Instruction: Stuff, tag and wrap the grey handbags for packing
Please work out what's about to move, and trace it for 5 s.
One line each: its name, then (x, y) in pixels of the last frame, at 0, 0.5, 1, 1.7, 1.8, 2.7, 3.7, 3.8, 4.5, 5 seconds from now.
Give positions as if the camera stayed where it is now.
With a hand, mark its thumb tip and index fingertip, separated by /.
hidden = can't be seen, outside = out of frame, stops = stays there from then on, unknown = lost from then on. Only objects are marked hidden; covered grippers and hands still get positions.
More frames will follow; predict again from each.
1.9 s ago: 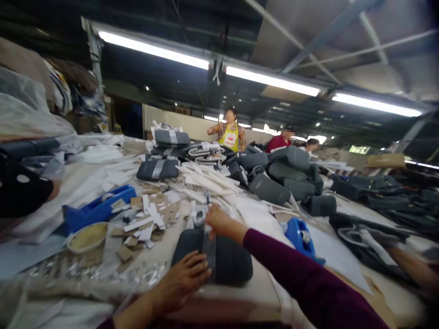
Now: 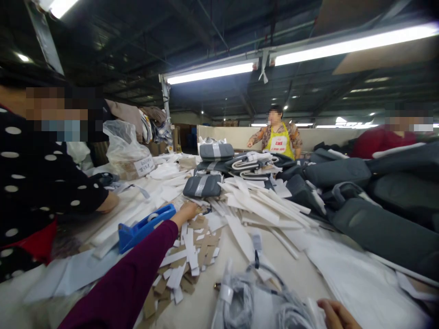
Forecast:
brown hang tag: (204, 207) (206, 205) (212, 198) outside outside hidden hidden hidden hidden hidden
left hand: (202, 211)/(199, 211) (200, 192)/(200, 195) (214, 187)/(217, 190) outside/(222, 324) outside unknown

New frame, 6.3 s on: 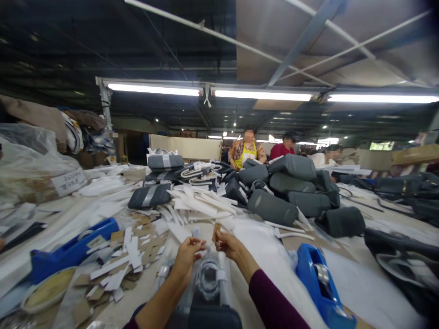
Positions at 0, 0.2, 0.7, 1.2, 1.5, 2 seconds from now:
brown hang tag: (217, 232) (215, 240) (206, 243) (206, 243) (207, 245) (207, 228)
left hand: (203, 244)/(198, 242) (203, 244)/(198, 240) (198, 238)/(195, 232) (198, 237)/(195, 230) (200, 234)/(203, 227) (201, 231)/(205, 229)
right hand: (215, 234)/(215, 237) (213, 238)/(216, 240) (208, 245)/(212, 244) (207, 245)/(207, 243) (206, 245)/(205, 243) (207, 239)/(205, 236)

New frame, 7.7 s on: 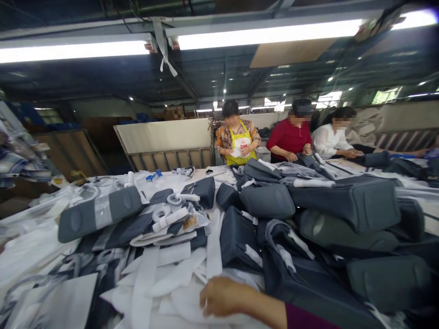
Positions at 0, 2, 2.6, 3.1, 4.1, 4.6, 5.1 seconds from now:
right hand: (201, 310)/(198, 307) (210, 231)/(207, 230) outside unknown

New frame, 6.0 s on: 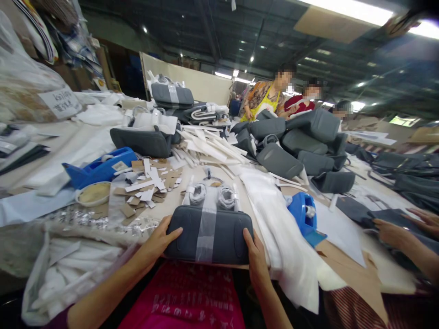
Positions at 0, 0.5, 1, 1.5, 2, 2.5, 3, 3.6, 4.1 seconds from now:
grey handbag with wrapped handles: (209, 228) (205, 233) (209, 228) (214, 229) (223, 227) (221, 228) (222, 222) (204, 203) (217, 217)
left hand: (183, 226)/(182, 216) (200, 200)/(204, 191) (212, 193)/(219, 184) (254, 209)/(249, 217) (253, 207)/(252, 215) (256, 211)/(245, 215) (251, 215)/(241, 212) (245, 214)/(237, 215) (248, 218)/(238, 212)
right hand: (247, 231)/(243, 222) (205, 220)/(205, 203) (243, 226)/(248, 209) (262, 233)/(258, 223) (262, 224)/(254, 216) (245, 220)/(256, 204) (253, 221)/(246, 222) (214, 153)/(212, 154) unknown

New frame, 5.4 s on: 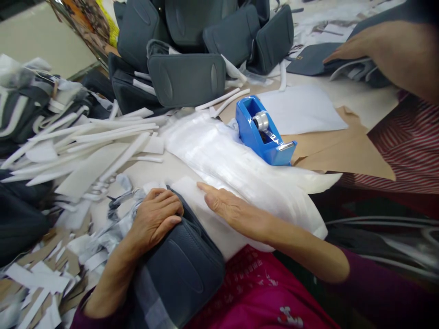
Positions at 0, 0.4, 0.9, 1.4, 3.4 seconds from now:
grey handbag with wrapped handles: (171, 271) (165, 275) (155, 293) (150, 305) (172, 259)
white foam sheet: (209, 218) (234, 240) (221, 235) (224, 255) hidden
left hand: (181, 218)/(180, 221) (177, 220)/(177, 222) (174, 220)/(176, 222) (172, 230)/(184, 220) (188, 221)/(187, 223)
right hand: (203, 202)/(197, 184) (207, 213)/(208, 206) (182, 211)/(182, 210) (237, 244)/(203, 245) (184, 252)/(187, 226)

